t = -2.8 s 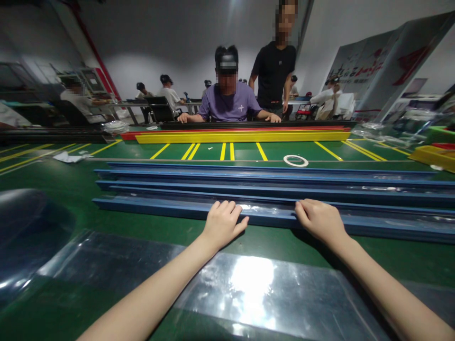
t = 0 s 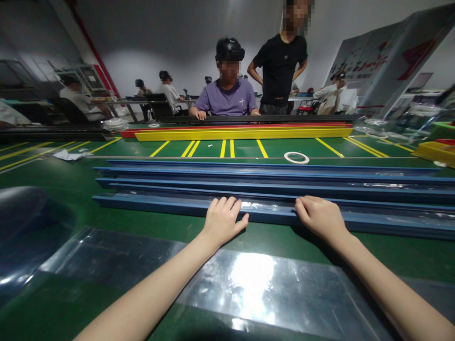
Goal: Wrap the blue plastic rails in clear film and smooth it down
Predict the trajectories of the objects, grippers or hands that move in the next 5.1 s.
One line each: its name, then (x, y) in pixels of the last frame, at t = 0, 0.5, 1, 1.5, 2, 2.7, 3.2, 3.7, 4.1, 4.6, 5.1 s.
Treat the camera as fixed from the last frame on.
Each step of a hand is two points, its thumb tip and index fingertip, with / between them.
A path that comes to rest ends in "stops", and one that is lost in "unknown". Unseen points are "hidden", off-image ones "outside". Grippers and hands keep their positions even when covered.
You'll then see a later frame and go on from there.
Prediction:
blue plastic rail: (276, 211) (276, 211) (276, 211) (273, 210) (272, 211) (273, 211) (292, 214) stops
left hand: (246, 214)/(242, 204) (246, 214)/(243, 204) (246, 214)/(239, 208) (249, 215)/(238, 210) (249, 215)/(237, 211) (249, 215)/(237, 210) (251, 218)/(237, 210) (251, 217)/(234, 215) (251, 217)/(234, 216) (251, 217)/(234, 213) (252, 216)/(232, 213)
right hand: (296, 201)/(302, 213) (296, 201)/(302, 213) (295, 202)/(302, 214) (293, 202)/(299, 214) (269, 198)/(275, 208) (263, 198)/(270, 207) (293, 200)/(302, 214) (298, 201)/(306, 215) stops

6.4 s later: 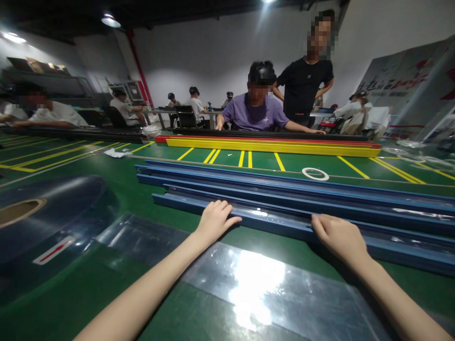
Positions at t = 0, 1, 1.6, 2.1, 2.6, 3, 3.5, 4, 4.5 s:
blue plastic rail: (307, 227) (307, 227) (302, 225) (297, 224) stops
clear film strip: (279, 296) (274, 285) (294, 268) (281, 262) stops
right hand: (311, 217)/(318, 231) (259, 315)/(241, 264) (314, 297)/(280, 247) (271, 214)/(272, 217) (258, 208)/(265, 218) (264, 208)/(268, 218) stops

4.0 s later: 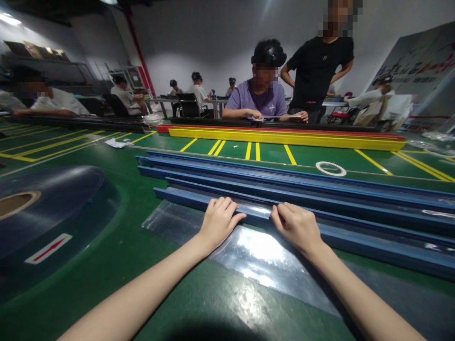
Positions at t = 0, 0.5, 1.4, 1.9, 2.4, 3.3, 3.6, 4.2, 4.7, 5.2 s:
left hand: (245, 215)/(237, 213) (244, 214)/(236, 213) (245, 214)/(234, 214) (245, 215)/(233, 214) (245, 214)/(237, 210) (235, 205)/(233, 206) stops
right hand: (274, 209)/(280, 219) (274, 209)/(279, 219) (277, 219)/(268, 212) (271, 228)/(264, 211) (270, 230)/(263, 211) (269, 229)/(264, 211) (271, 225)/(264, 214) (272, 224)/(266, 214) (269, 221)/(270, 206) (265, 220)/(273, 201)

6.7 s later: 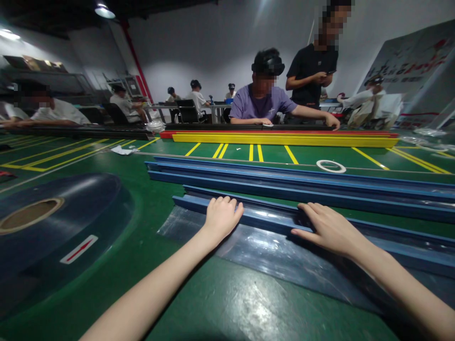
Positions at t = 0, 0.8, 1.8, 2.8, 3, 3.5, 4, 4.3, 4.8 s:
blue plastic rail: (323, 234) (323, 232) (333, 231) (309, 229) (309, 228) (314, 230) (319, 229) (322, 229) (317, 223)
left hand: (240, 204)/(235, 210) (226, 204)/(221, 209) (219, 203)/(217, 209) (190, 198)/(196, 194) (190, 198)/(196, 194) (191, 198)/(195, 193) (225, 204)/(231, 196) (275, 215)/(273, 204) (268, 203)/(265, 200)
right hand: (293, 229)/(296, 210) (239, 217)/(249, 201) (260, 222)/(260, 201) (210, 215)/(210, 209) (208, 213)/(205, 206) (274, 221)/(266, 209) (328, 237)/(326, 213) (323, 234)/(321, 212) (292, 223)/(295, 202)

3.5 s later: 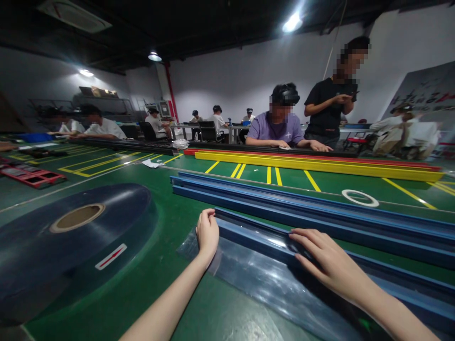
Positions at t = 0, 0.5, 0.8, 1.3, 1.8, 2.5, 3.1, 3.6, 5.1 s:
blue plastic rail: (348, 275) (353, 274) (356, 274) (349, 266) (330, 258) (333, 254) (327, 243) (325, 237) (330, 234)
left hand: (210, 217)/(215, 213) (245, 229)/(251, 221) (300, 249)/(296, 235) (291, 234)/(286, 230) (245, 217)/(247, 212) (270, 220)/(266, 212) (269, 212)/(266, 204) (269, 209)/(264, 205) (283, 192)/(280, 186)
right hand: (299, 257)/(288, 240) (366, 287)/(359, 255) (358, 281)/(353, 252) (320, 262)/(321, 236) (360, 275)/(357, 244) (368, 272)/(365, 239) (360, 256)/(354, 225) (355, 246)/(350, 221) (339, 206)/(336, 199)

